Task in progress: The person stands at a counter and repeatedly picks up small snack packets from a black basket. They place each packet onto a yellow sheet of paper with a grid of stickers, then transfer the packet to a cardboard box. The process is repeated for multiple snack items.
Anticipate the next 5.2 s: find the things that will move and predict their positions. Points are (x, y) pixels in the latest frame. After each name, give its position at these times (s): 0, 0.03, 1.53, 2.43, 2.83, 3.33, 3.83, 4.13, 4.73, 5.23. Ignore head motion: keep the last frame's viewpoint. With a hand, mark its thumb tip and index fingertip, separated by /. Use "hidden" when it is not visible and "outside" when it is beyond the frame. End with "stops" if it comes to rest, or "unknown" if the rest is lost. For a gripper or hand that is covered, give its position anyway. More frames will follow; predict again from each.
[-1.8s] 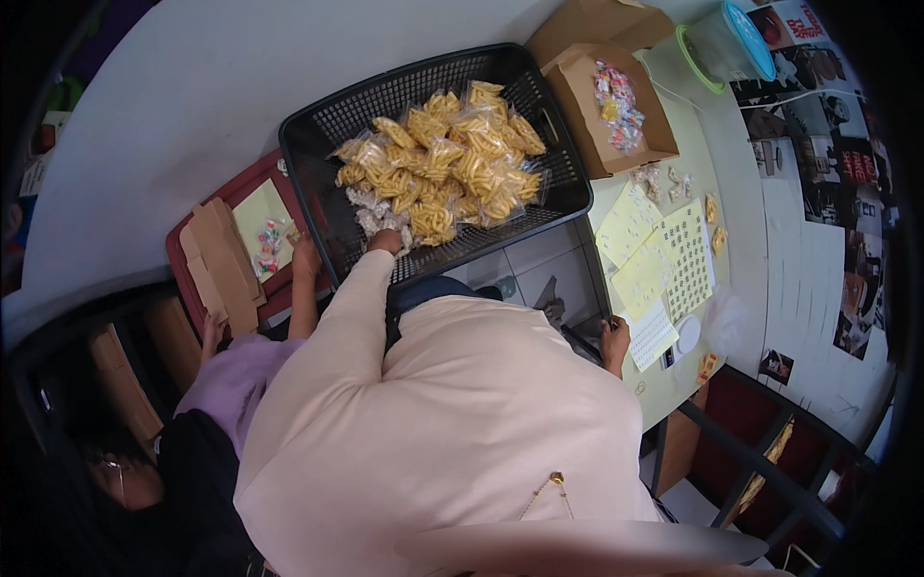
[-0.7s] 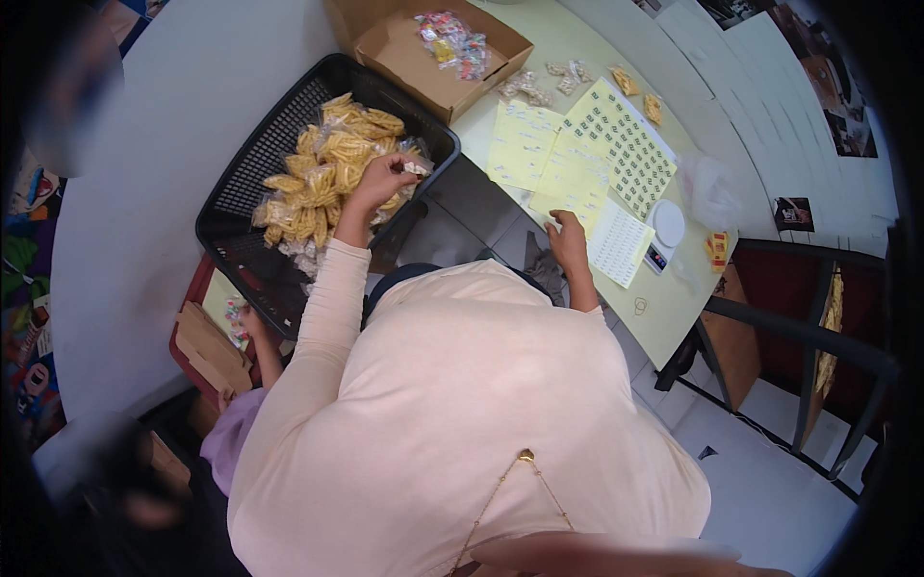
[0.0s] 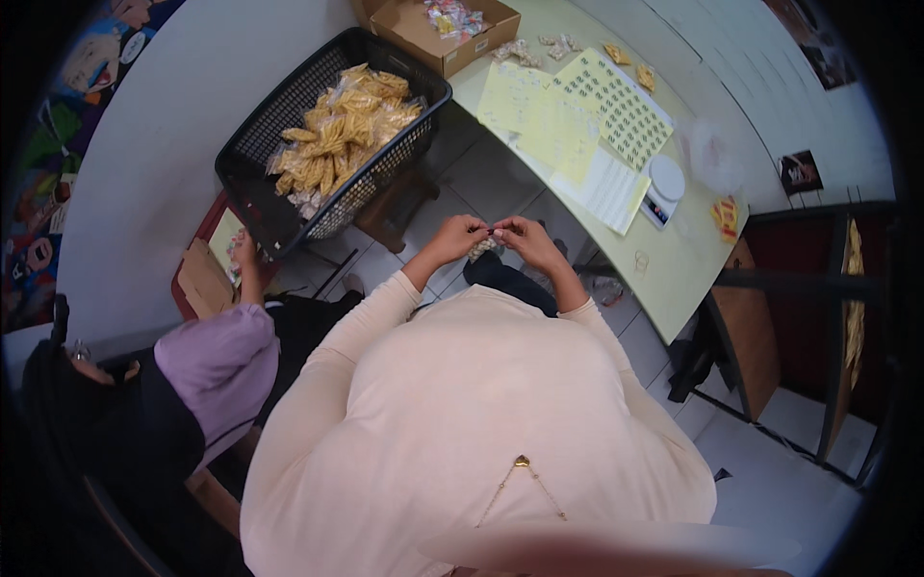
small clear packet of pale snacks: (482, 247) (480, 256) (462, 314) (516, 219) (533, 201) hidden hidden hidden hidden hidden
left hand: (487, 236)/(484, 234) (484, 244)/(482, 241) (472, 325)/(465, 313) (519, 207)/(517, 203) (533, 189)/(533, 192) (543, 140)/(539, 141) (545, 156)/(555, 153) (541, 149)/(554, 142) (533, 146)/(547, 139) (530, 147)/(543, 138)
right hand: (499, 235)/(497, 232) (496, 243)/(494, 239) (470, 313)/(473, 311) (526, 202)/(526, 202) (550, 191)/(549, 190) (570, 147)/(571, 147) (588, 170)/(589, 171) (616, 169)/(618, 166) (659, 148)/(669, 147) (660, 141)/(663, 138)

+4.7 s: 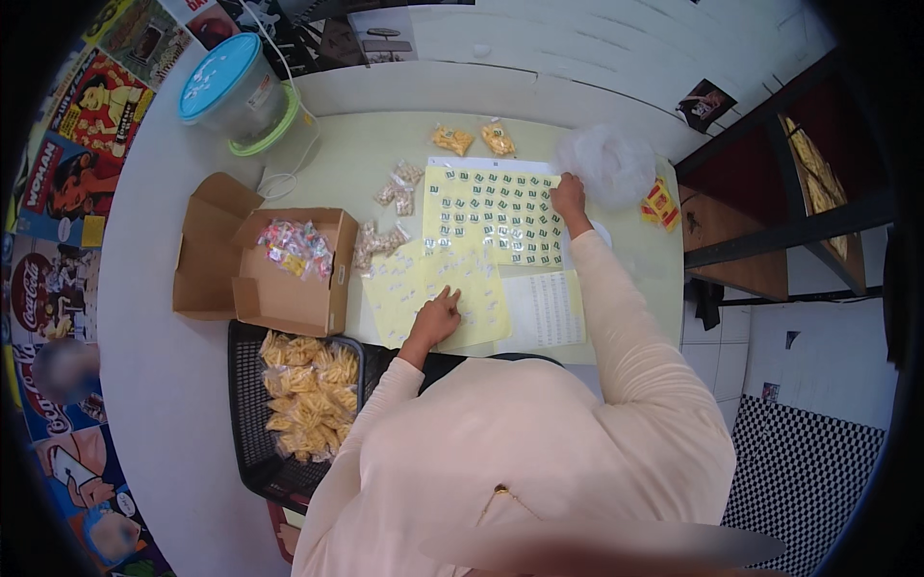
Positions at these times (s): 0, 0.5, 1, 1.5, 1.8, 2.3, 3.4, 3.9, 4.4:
large yellow sheet of green logo stickers: (494, 216) (489, 217) (492, 250) (488, 253) (487, 214) (485, 231) (458, 239) (435, 228) (491, 221)
small colorful candy packet: hidden hidden (430, 182) (430, 182) (430, 182) (430, 182) (430, 184) (310, 199) hidden
left hand: (453, 315)/(458, 291) (452, 319)/(455, 294) (451, 322)/(454, 301) (453, 321)/(454, 309) (452, 321)/(455, 295) (456, 319)/(457, 299) (465, 273)/(462, 272) (475, 271)/(473, 270) (428, 312)/(432, 310)
right hand: (553, 189)/(562, 178) (553, 197)/(554, 190) (570, 267)/(564, 262) (572, 254)/(570, 250) (560, 195)/(560, 191) (557, 225)/(551, 221) (438, 185)/(448, 170) (349, 178)/(352, 145) (508, 273)/(507, 266)

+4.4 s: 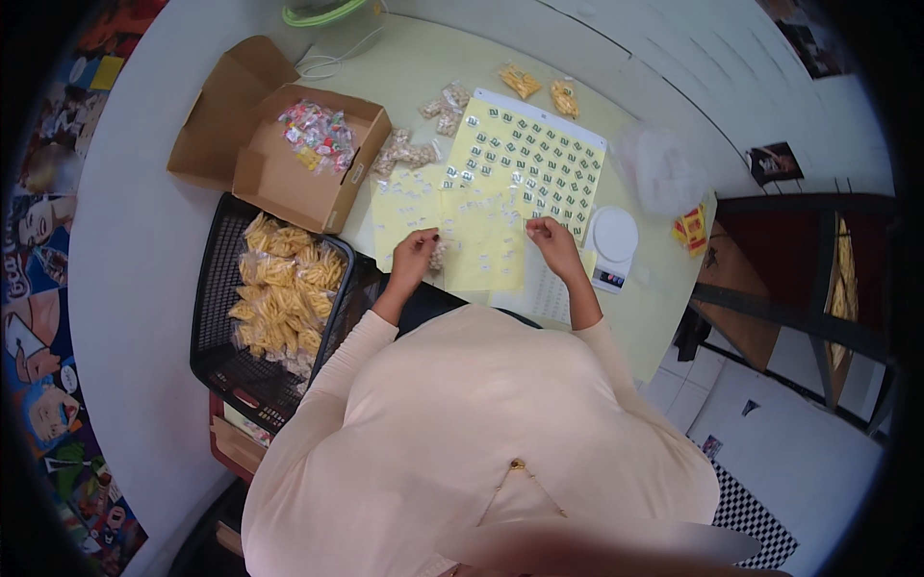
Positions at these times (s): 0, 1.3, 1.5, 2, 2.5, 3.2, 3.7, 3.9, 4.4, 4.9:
small clear packet of pale snacks: (436, 260) (435, 257) (437, 257) (447, 279) (403, 349) (387, 372) (376, 388) (371, 393) (377, 381) (416, 309)
white label sheet with yellow edge: (546, 293) (547, 276) (554, 270) (474, 182) (290, 313) (283, 366) (281, 394) (287, 383) (466, 286) (546, 260)
left hand: (434, 241)/(438, 241) (433, 242)/(435, 248) (435, 241)/(437, 247) (445, 266)/(449, 269) (403, 326)/(403, 313) (377, 375)/(377, 357) (368, 383)/(363, 363) (366, 381)/(364, 363) (382, 373)/(387, 371) (429, 314)/(427, 313)
right hand: (528, 231)/(529, 224) (576, 285)/(589, 281) (587, 284)/(594, 279) (520, 213)/(523, 195) (331, 309)/(328, 298) (319, 359)/(313, 349) (313, 380)/(307, 372) (323, 370)/(316, 360) (506, 309)/(508, 297) (572, 291)/(574, 277)

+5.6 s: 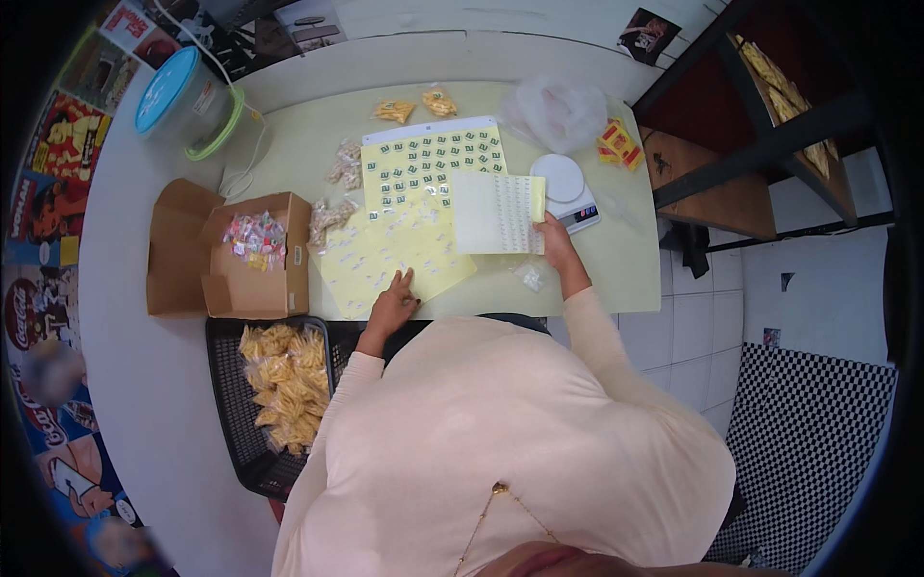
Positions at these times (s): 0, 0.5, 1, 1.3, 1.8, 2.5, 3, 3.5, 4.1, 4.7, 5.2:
white label sheet with yellow edge: (500, 213) (530, 240) (515, 243) (514, 243) (522, 238) stops
left hand: (414, 303)/(411, 302) (408, 300)/(409, 282) (411, 297)/(408, 296) (400, 298)/(397, 299) (386, 308)/(384, 308) (397, 290)/(392, 278) (412, 292)/(410, 292) (411, 291)/(408, 292) (429, 263)/(426, 263) stops
right hand: (532, 226)/(525, 211) (568, 251)/(563, 237) (554, 250)/(559, 233) (551, 244)/(557, 224) (473, 278)/(457, 267) (475, 272)/(467, 266) (438, 253)/(430, 250) (459, 223)/(452, 217) (429, 213)/(425, 209) (429, 218)/(430, 211) (430, 214)/(433, 213)

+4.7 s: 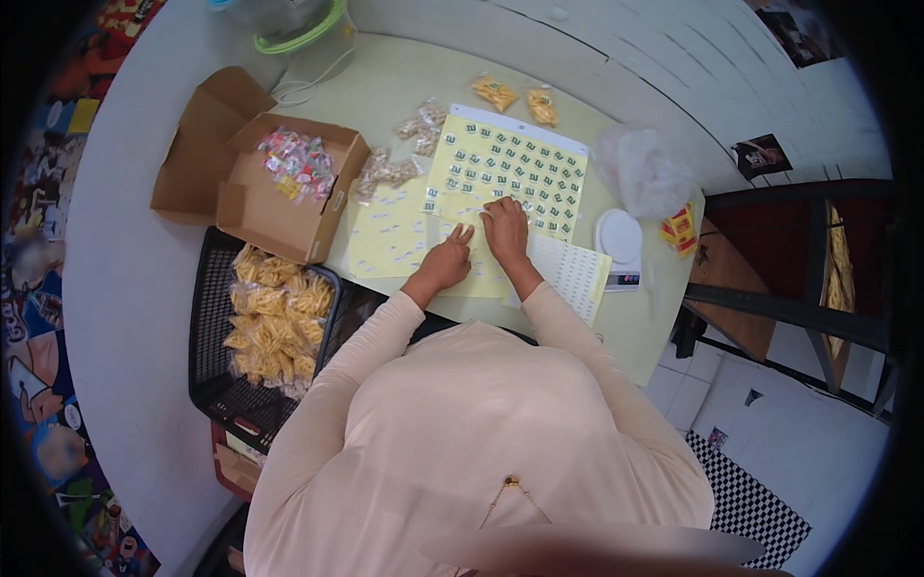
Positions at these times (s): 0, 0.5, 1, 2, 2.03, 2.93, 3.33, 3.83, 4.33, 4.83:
small clear packet of pale snacks: hidden hidden hidden (465, 237) (465, 237) (469, 249) (465, 259) (453, 268) (376, 155) (389, 147)
left hand: (463, 263)/(459, 259) (465, 264)/(461, 261) (464, 261)/(460, 257) (459, 221)/(469, 228) (460, 222)/(469, 229) (465, 232)/(474, 234) (466, 245)/(468, 242) (443, 257)/(448, 254) (361, 154)/(366, 151) (372, 143)/(377, 139)
right hand: (486, 215)/(489, 209) (487, 212)/(490, 211) (487, 208)/(489, 209) (484, 230)/(486, 227) (483, 231)/(485, 227) (479, 235)/(486, 230) (473, 244)/(478, 242) (465, 252)/(462, 257) (490, 250)/(486, 251) (495, 251)/(491, 252)

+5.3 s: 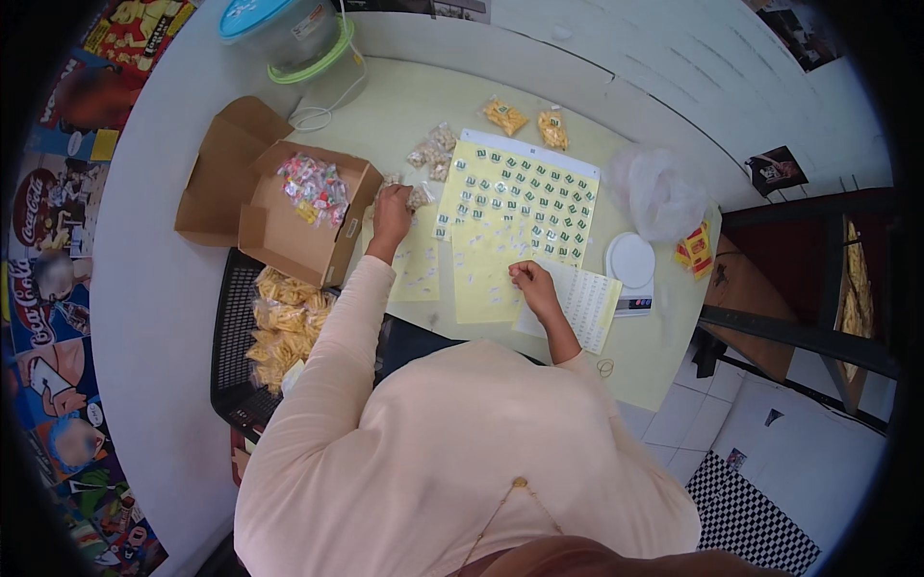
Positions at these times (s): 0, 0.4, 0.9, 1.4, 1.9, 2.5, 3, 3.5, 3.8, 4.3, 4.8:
small clear packet of pale snacks: (393, 183) (385, 197) stops
pale yellow sheet full of small white labels: (293, 378) (293, 378) (293, 378) (309, 399) (320, 388) (309, 392) (252, 414) (352, 383) (431, 368) (612, 333) (626, 350)
left hand: (407, 205)/(411, 189) (417, 227)/(407, 208) (331, 354)/(323, 347) (299, 398)/(293, 392) (300, 380)/(293, 374) (287, 391)/(290, 385) (228, 412)/(229, 405) (320, 368)/(325, 364) (401, 341)/(405, 326) (450, 303)/(452, 290) (457, 296)/(468, 272)
right hand: (515, 271)/(512, 270) (519, 271)/(516, 269) (478, 282)/(478, 281) (489, 292)/(491, 288) (509, 341)/(513, 338) (465, 346)/(468, 342) (382, 358)/(380, 350) (391, 369)/(396, 345) (469, 349)/(476, 339) (630, 351)/(633, 345) (643, 364)/(656, 364)

